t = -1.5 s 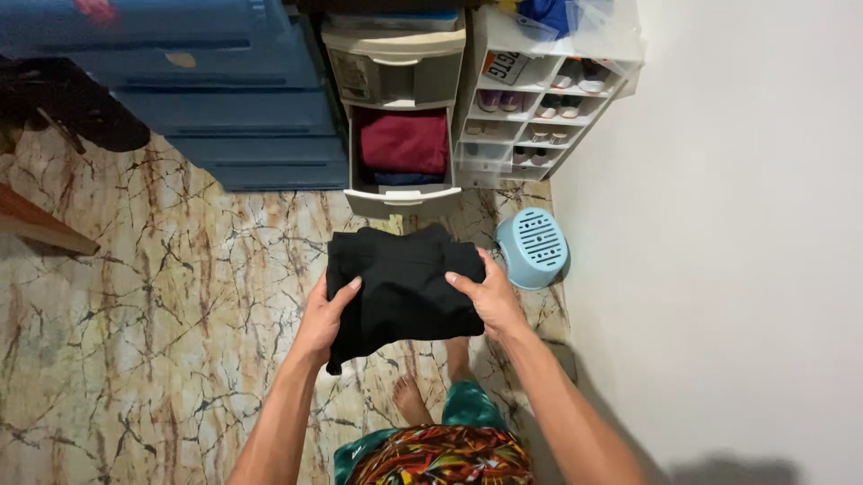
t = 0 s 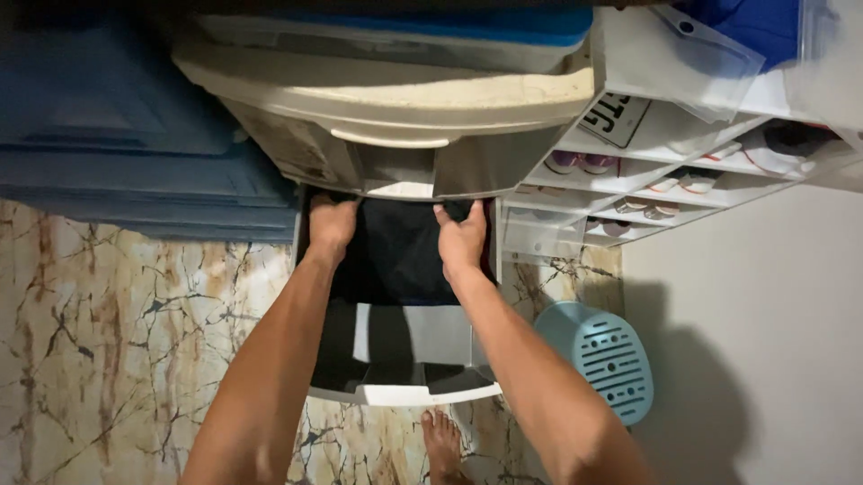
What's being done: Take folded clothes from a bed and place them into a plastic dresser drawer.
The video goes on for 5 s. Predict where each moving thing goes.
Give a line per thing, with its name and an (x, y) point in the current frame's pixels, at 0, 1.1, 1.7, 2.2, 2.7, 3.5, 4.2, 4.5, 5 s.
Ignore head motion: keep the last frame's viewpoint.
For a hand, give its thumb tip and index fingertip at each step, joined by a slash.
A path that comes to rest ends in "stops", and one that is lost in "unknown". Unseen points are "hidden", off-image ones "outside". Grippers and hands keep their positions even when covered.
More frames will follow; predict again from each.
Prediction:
black folded garment: (398, 251) (399, 242) (413, 222) stops
left hand: (354, 199)/(342, 198) (378, 269)/(376, 210) (339, 290)/(317, 218) (279, 411)/(230, 347) outside outside outside outside outside
right hand: (438, 204)/(465, 183) (422, 253)/(466, 213) (420, 300)/(427, 236) (398, 355)/(398, 284) outside/(420, 437) outside outside outside outside

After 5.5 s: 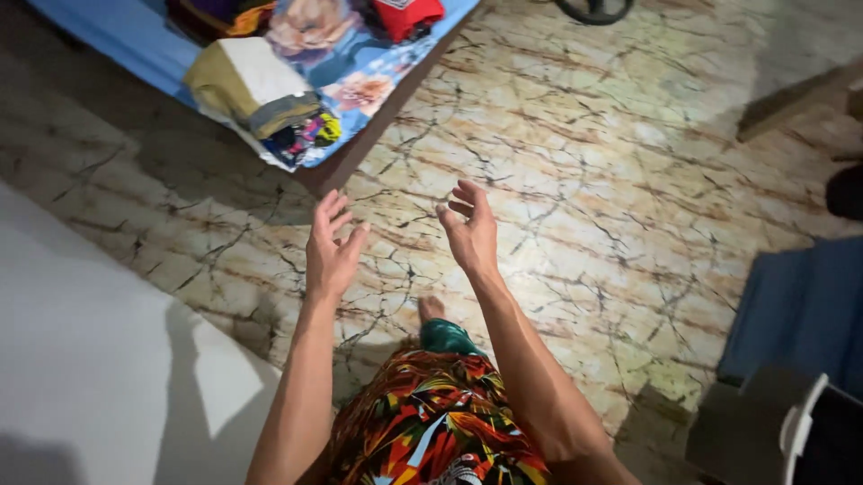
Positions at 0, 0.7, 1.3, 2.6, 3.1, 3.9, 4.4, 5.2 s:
purple garment with yellow stripes: (216, 5) (216, 5) (216, 5) (216, 5) (216, 5) (216, 5) outside outside
left hand: (365, 226)/(335, 191) (302, 177)/(269, 154) (175, 84)/(157, 65) outside outside outside outside outside
right hand: (438, 212)/(459, 184) (354, 150)/(365, 125) (256, 72)/(278, 55) outside outside (280, 26)/(294, 41) (299, 44)/(301, 55) (278, 43)/(279, 51)

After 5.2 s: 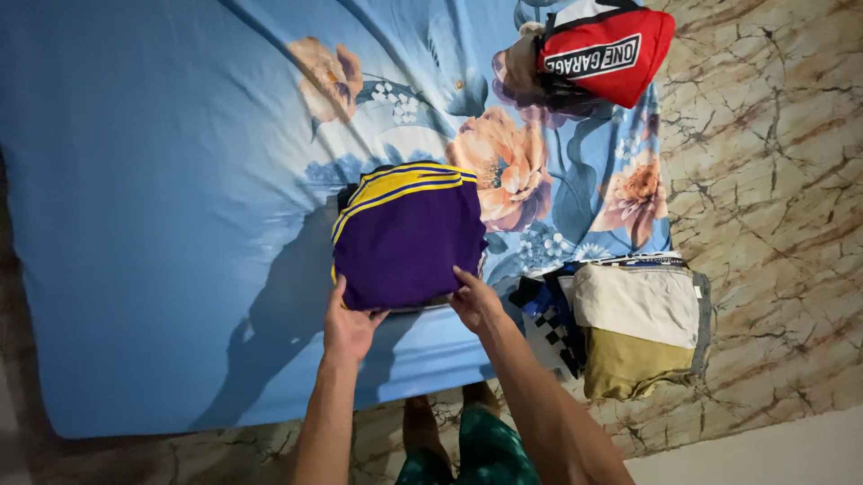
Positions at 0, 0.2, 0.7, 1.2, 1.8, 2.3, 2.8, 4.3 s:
purple garment with yellow stripes: (407, 237) (407, 247) (409, 274) (421, 308) (508, 399) outside outside outside
left hand: (344, 285)/(356, 272) (354, 284)/(357, 279) (372, 316)/(371, 288) (359, 353)/(362, 306) (404, 367)/(427, 347) (512, 457)/(532, 420) outside outside
right hand: (457, 266)/(458, 270) (458, 276)/(464, 282) (460, 252)/(443, 261) (481, 299)/(473, 278) (579, 422)/(575, 374) outside outside outside

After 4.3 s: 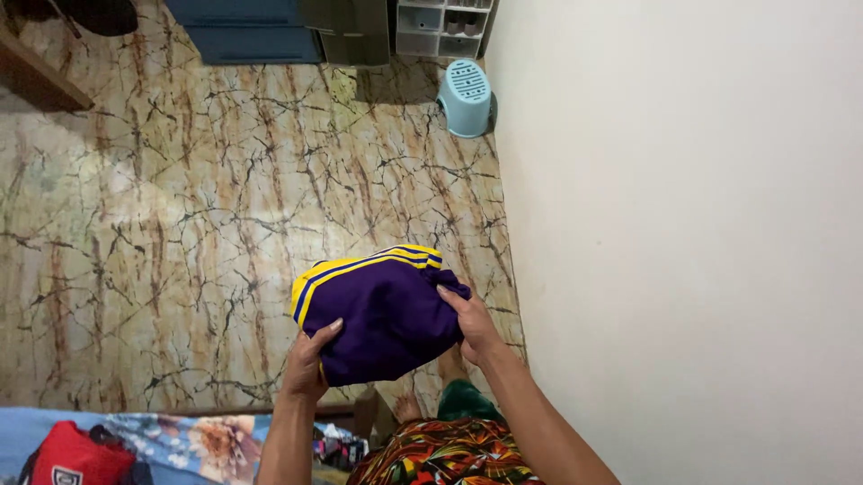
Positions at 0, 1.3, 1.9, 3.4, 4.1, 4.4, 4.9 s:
purple garment with yellow stripes: (382, 317) outside outside outside outside outside outside
left hand: (337, 323)/(337, 301) (246, 87)/(256, 87) outside (298, 4)/(298, 1) (300, 23)/(297, 12) (302, 39)/(316, 31) (301, 42)/(314, 32)
right hand: (441, 286)/(434, 276) (341, 69)/(341, 68) outside (329, 5)/outside (330, 14)/(341, 3) (331, 47)/(337, 39) (335, 48)/(340, 39)

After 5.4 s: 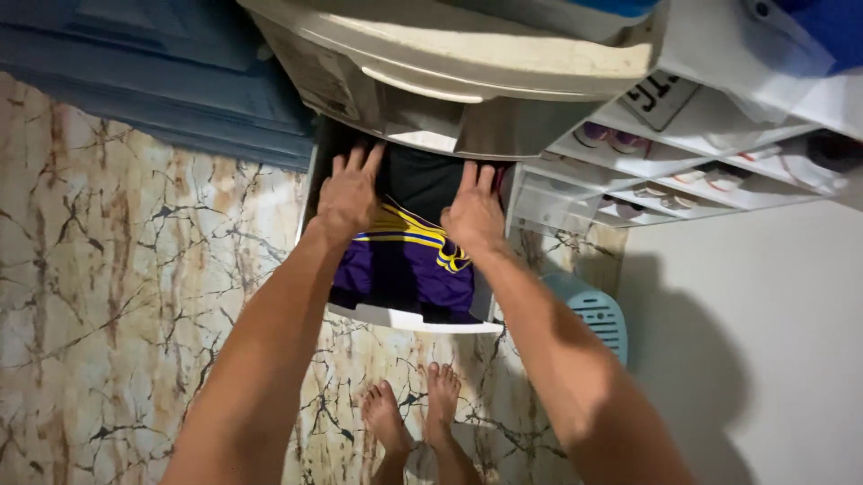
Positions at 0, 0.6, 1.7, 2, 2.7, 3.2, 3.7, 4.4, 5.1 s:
left hand: (371, 197)/(381, 138) (361, 214)/(369, 153) outside outside outside outside outside outside outside
right hand: (450, 207)/(476, 150) (450, 215)/(473, 167) outside/(361, 433) outside outside outside outside outside outside

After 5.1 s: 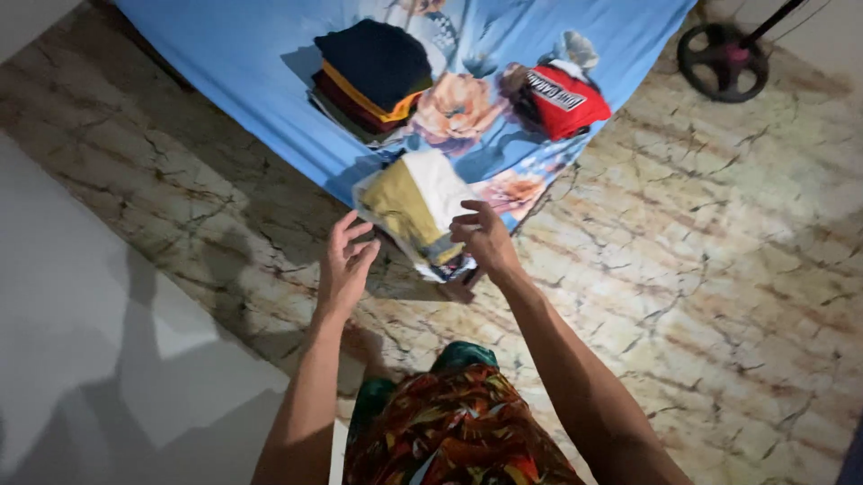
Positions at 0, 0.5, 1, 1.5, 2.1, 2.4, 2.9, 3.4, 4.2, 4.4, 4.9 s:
navy folded garment: (374, 62) (374, 62) (374, 62) (374, 62) (403, 29) (405, 31) (384, 49) (386, 51) (419, 209) (426, 253) (460, 325)
left hand: (372, 242)/(354, 212) (301, 142)/(294, 122) (315, 97)/(311, 83) (323, 55)/(322, 48) (337, 39)/(338, 39) (337, 44)/(340, 53) (349, 22)/(364, 37) (355, 33)/(371, 36) (427, 153)/(441, 176) (450, 194)/(454, 208) (489, 212)/(492, 268)
right hand: (459, 229)/(463, 206) (390, 152)/(401, 141) (385, 101)/(392, 100) (396, 78)/(396, 84) (419, 70)/(416, 87) (419, 64)/(418, 73) (385, 64)/(390, 66) (418, 106)/(405, 104) (422, 267)/(447, 257) (429, 307)/(453, 300) (468, 389)/(487, 387)

